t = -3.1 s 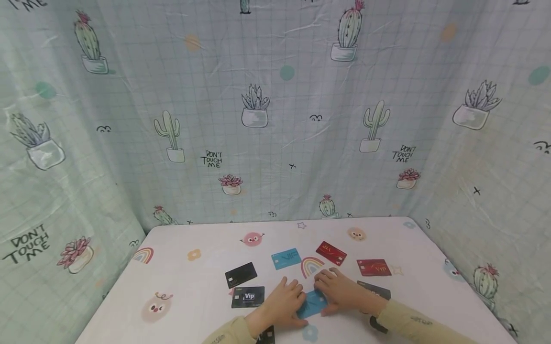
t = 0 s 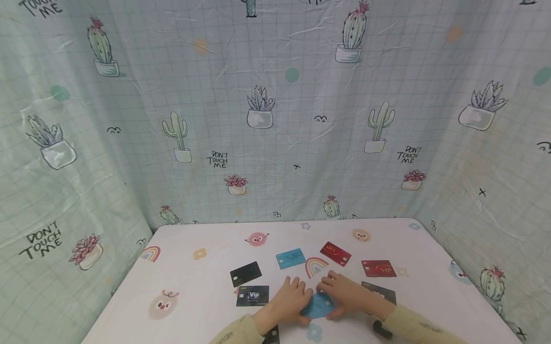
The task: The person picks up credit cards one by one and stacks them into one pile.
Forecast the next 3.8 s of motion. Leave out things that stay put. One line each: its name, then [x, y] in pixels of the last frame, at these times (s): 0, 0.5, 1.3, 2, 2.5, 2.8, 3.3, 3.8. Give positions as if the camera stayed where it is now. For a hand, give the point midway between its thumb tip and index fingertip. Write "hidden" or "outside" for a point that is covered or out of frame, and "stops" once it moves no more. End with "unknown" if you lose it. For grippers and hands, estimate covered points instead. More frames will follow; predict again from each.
light blue VIP card: [318, 305] [318, 304] [316, 301] [310, 294] [307, 291] [306, 289] [305, 286] [303, 283]
left hand: [309, 310] [309, 310] [306, 305] [299, 297] [296, 294] [293, 292] [293, 289] [292, 286]
right hand: [319, 307] [319, 305] [318, 302] [315, 297] [313, 292] [312, 290] [312, 287] [311, 284]

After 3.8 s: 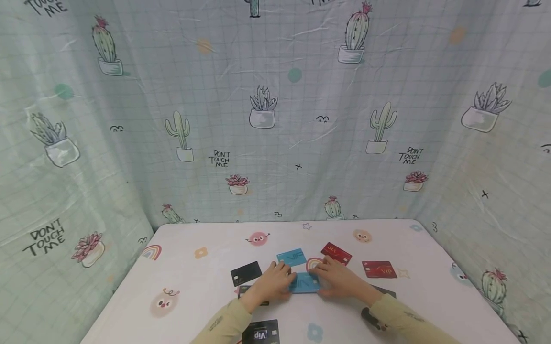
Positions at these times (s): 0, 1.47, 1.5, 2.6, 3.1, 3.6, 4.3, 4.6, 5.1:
left hand: [292, 286] [291, 282] [291, 282] [291, 280] [291, 280] [291, 280] [292, 276] [289, 271] [285, 266]

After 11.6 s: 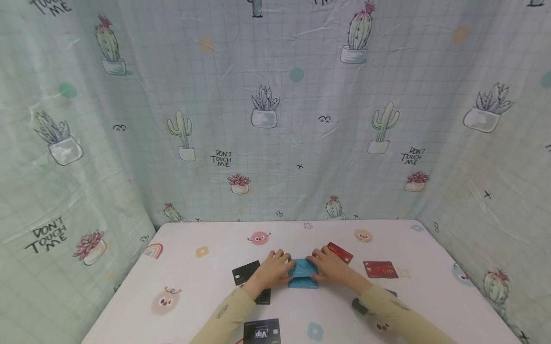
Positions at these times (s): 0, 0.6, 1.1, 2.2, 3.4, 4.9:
light blue VIP card: [302, 268] [304, 273] [303, 275] stops
right hand: [306, 270] [309, 274] [311, 277] [310, 280] stops

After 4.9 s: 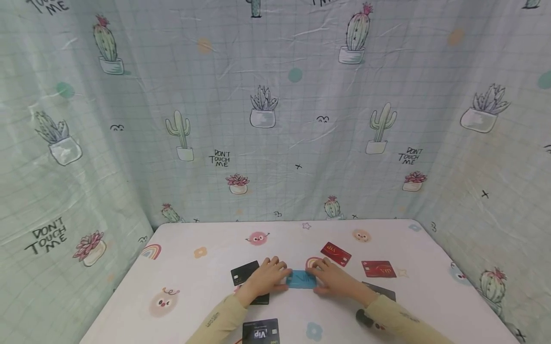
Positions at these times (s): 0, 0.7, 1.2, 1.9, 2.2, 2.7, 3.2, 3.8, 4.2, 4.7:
left hand: [288, 281] [284, 286] [279, 308] [262, 340] [258, 343] [255, 342] [257, 342] [258, 343] [258, 343] outside
right hand: [308, 282] [308, 284] [302, 300] [291, 321] [284, 326] [274, 330] [272, 333] [269, 334] [269, 334] [267, 339]

